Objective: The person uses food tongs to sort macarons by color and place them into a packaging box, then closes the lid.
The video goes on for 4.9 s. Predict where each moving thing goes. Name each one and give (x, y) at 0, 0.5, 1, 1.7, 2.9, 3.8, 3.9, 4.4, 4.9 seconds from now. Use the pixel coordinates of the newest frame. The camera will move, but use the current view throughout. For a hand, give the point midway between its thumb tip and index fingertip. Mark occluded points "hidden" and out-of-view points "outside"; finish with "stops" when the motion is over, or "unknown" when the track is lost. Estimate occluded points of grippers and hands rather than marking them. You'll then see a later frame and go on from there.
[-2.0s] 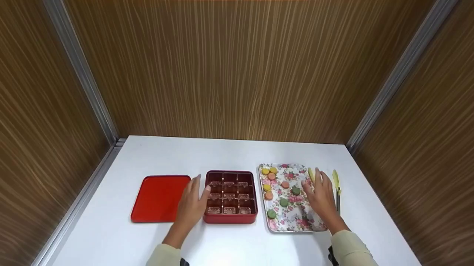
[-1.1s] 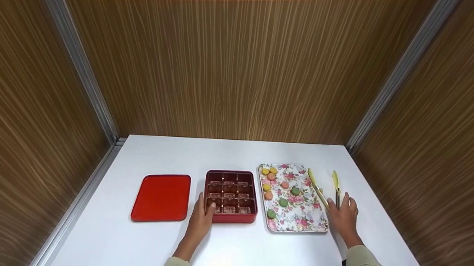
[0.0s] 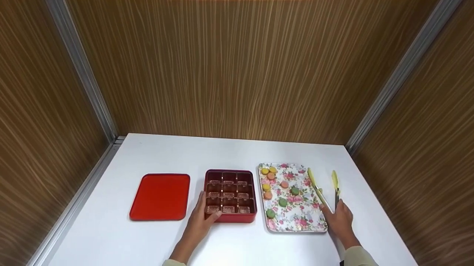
yellow-tipped food tongs: (328, 192) (328, 193) (328, 192) (329, 193) (332, 191) (319, 203) (318, 205) (313, 210) (311, 210)
right hand: (335, 201) (334, 200) (334, 197) (335, 198) (339, 195) (329, 206) (328, 209) (324, 215) (322, 216)

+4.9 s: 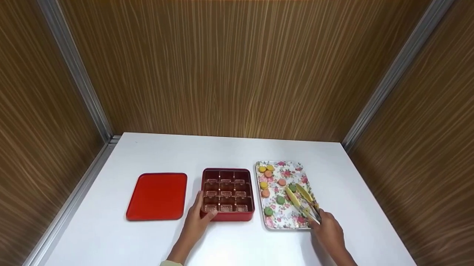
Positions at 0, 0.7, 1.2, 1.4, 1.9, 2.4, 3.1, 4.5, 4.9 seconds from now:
yellow-tipped food tongs: (309, 208) (308, 208) (309, 208) (309, 208) (301, 202) (282, 200) (248, 207) (238, 211) (252, 208)
green macaron: (293, 188) (292, 188) (293, 188) (293, 187) (284, 182) (262, 179) (225, 191) (210, 209) (210, 209)
right hand: (319, 213) (319, 214) (321, 214) (322, 213) (314, 209) (294, 206) (261, 213) (251, 216) (266, 214)

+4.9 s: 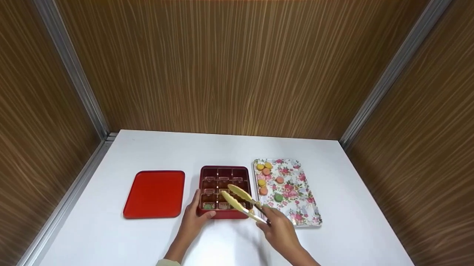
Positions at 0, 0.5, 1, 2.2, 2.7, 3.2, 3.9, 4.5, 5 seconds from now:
yellow-tipped food tongs: (250, 206) (277, 203) (293, 209) (297, 215) (297, 215) (296, 212) (276, 199) (245, 197) (231, 196)
green macaron: (278, 197) (278, 197) hidden (278, 197) (279, 196) (279, 193) (256, 178) (223, 181) (210, 183)
right hand: (264, 212) (288, 210) (305, 216) (309, 223) (310, 223) (308, 220) (286, 205) (258, 203) (244, 201)

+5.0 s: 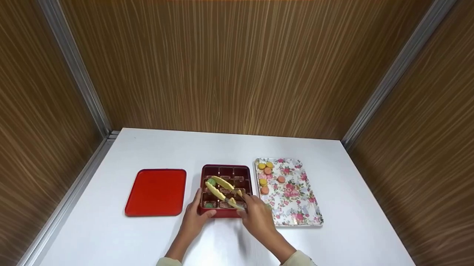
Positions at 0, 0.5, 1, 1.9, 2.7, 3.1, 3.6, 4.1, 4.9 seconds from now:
yellow-tipped food tongs: (232, 195) (232, 197) (234, 197) (253, 203) (280, 211) (291, 219) (288, 222) stops
right hand: (245, 200) (245, 201) (247, 203) (264, 210) (292, 220) (303, 228) (300, 232) stops

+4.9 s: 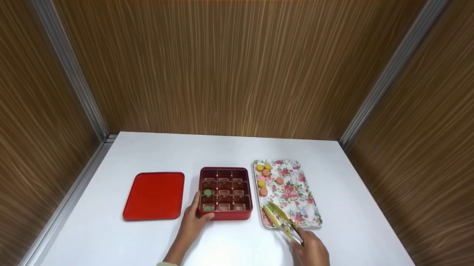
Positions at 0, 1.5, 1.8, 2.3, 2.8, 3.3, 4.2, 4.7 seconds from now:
yellow-tipped food tongs: (287, 224) (278, 203) (262, 196) (239, 192) (229, 186) (227, 186) (228, 186) (238, 187)
green macaron: (268, 208) (259, 184) (243, 179) (219, 176) (212, 174) (210, 176) (208, 180) (208, 180)
right hand: (299, 234) (289, 210) (274, 204) (251, 197) (240, 191) (238, 191) (239, 191) (249, 191)

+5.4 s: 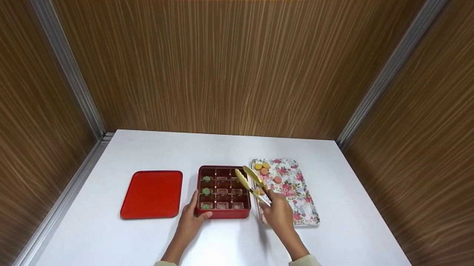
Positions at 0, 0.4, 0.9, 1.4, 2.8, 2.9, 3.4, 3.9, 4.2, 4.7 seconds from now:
yellow-tipped food tongs: (257, 188) (270, 190) (282, 195) (292, 198) (289, 197) (289, 196) (290, 196) (290, 196) (291, 194) (285, 189)
orange-pink macaron: (278, 180) (278, 180) (278, 180) (278, 180) (278, 179) (278, 179) (278, 179) (278, 179) (279, 176) (271, 169)
right hand: (268, 195) (280, 197) (293, 202) (303, 206) (299, 202) (299, 202) (297, 204) (299, 202) (300, 202) (294, 197)

